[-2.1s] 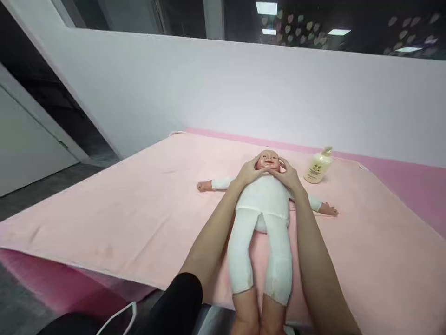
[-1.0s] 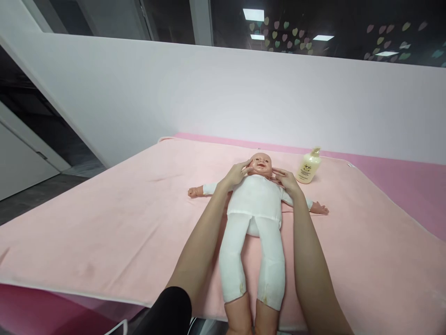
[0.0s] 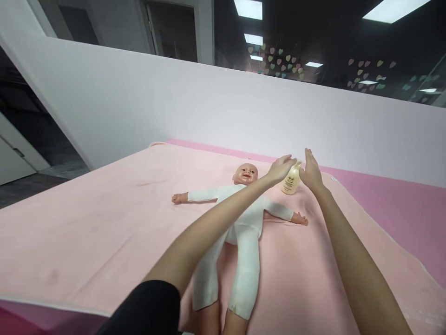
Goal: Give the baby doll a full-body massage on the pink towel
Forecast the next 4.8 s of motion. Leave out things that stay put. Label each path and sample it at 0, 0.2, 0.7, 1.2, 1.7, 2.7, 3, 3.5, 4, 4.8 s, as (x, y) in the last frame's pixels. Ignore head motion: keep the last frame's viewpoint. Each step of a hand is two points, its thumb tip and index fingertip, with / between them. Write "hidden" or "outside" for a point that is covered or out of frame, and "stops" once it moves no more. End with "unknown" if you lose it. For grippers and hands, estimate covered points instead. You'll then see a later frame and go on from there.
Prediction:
left hand: (297, 158)/(298, 154) (260, 216)/(266, 217) (232, 205)/(234, 192) (237, 218)/(246, 204) (227, 199)/(224, 189) (226, 199)/(227, 188) (245, 228)/(256, 226) (226, 200)/(228, 190) (243, 225)/(253, 222) (232, 205)/(231, 194)
right hand: (302, 170)/(303, 150) (286, 183)/(282, 167) (233, 211)/(228, 199) (247, 202)/(255, 193) (228, 220)/(222, 208) (231, 217)/(228, 205) (252, 202)/(259, 194) (234, 217)/(228, 208) (255, 202)/(259, 195) (248, 204)/(256, 193)

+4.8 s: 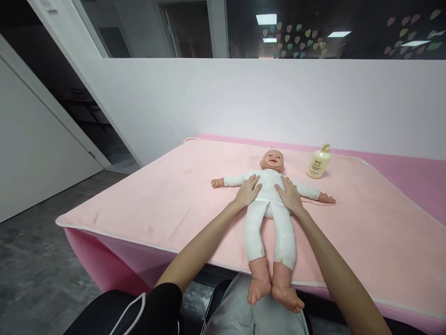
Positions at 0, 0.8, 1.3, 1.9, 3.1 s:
left hand: (262, 185)/(260, 177) (261, 184)/(261, 177) (257, 178)/(260, 175) (245, 178)/(244, 176) (249, 181)/(248, 173)
right hand: (276, 185)/(281, 176) (277, 185)/(282, 176) (293, 182)/(288, 180) (297, 182)/(295, 180) (293, 185)/(297, 182)

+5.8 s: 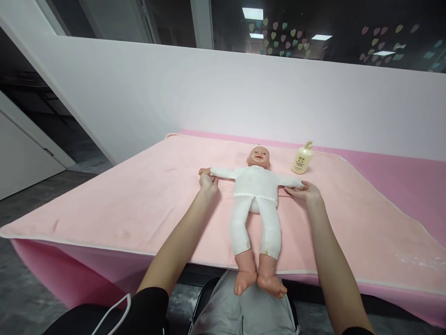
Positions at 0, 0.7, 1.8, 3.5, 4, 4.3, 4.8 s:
left hand: (214, 173)/(210, 171) (232, 170)/(229, 167) (229, 168)/(227, 166) (243, 174)/(244, 165) (234, 169)/(234, 164) (243, 175)/(245, 167) (228, 166)/(229, 165)
right hand: (299, 183)/(295, 180) (290, 174)/(291, 172) (282, 178)/(291, 169) (280, 177)/(283, 165) (282, 177)/(288, 165) (277, 178)/(278, 167) (287, 176)/(290, 170)

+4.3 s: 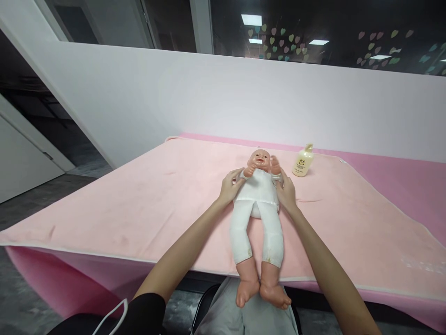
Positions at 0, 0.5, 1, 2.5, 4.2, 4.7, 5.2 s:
left hand: (244, 179)/(245, 170) (228, 170)/(230, 168) (249, 183)/(252, 173) (219, 170)/(220, 169) (218, 169)/(209, 164) (220, 168)/(223, 169) (198, 173)/(194, 169)
right hand: (278, 182)/(279, 170) (288, 179)/(291, 173) (274, 184)/(272, 172) (292, 179)/(294, 177) (292, 179)/(295, 174) (294, 179)/(295, 175) (318, 188)/(326, 187)

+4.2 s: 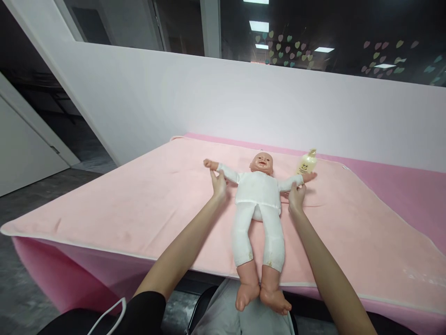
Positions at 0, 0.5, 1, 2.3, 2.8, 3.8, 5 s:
left hand: (221, 169)/(213, 164) (224, 169)/(227, 170) (202, 173)/(197, 169) (236, 171)/(233, 166) (244, 179)/(248, 171) (241, 177)/(241, 172) (241, 171)/(239, 173)
right hand: (294, 182)/(297, 178) (296, 183)/(298, 179) (320, 193)/(328, 193) (292, 182)/(291, 182) (283, 185)/(284, 182) (283, 182)/(284, 179) (279, 179)/(280, 183)

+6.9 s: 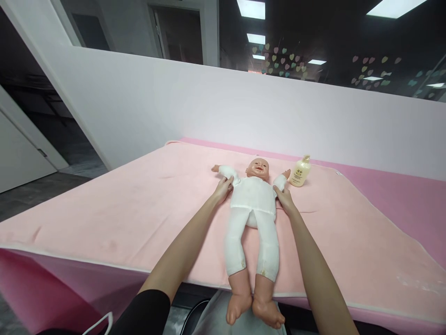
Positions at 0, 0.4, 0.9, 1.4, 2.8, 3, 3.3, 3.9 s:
left hand: (235, 177)/(234, 176) (239, 186)/(240, 179) (234, 177)/(233, 177) (238, 188)/(240, 183) (239, 183)/(238, 175) (239, 180)/(236, 178) (240, 181)/(238, 178) (236, 193)/(236, 180)
right hand: (276, 184)/(274, 183) (275, 191)/(273, 187) (275, 185)/(274, 188) (276, 191)/(273, 187) (272, 188)/(274, 183) (273, 188)/(280, 181) (274, 188)/(275, 186) (276, 196)/(277, 189)

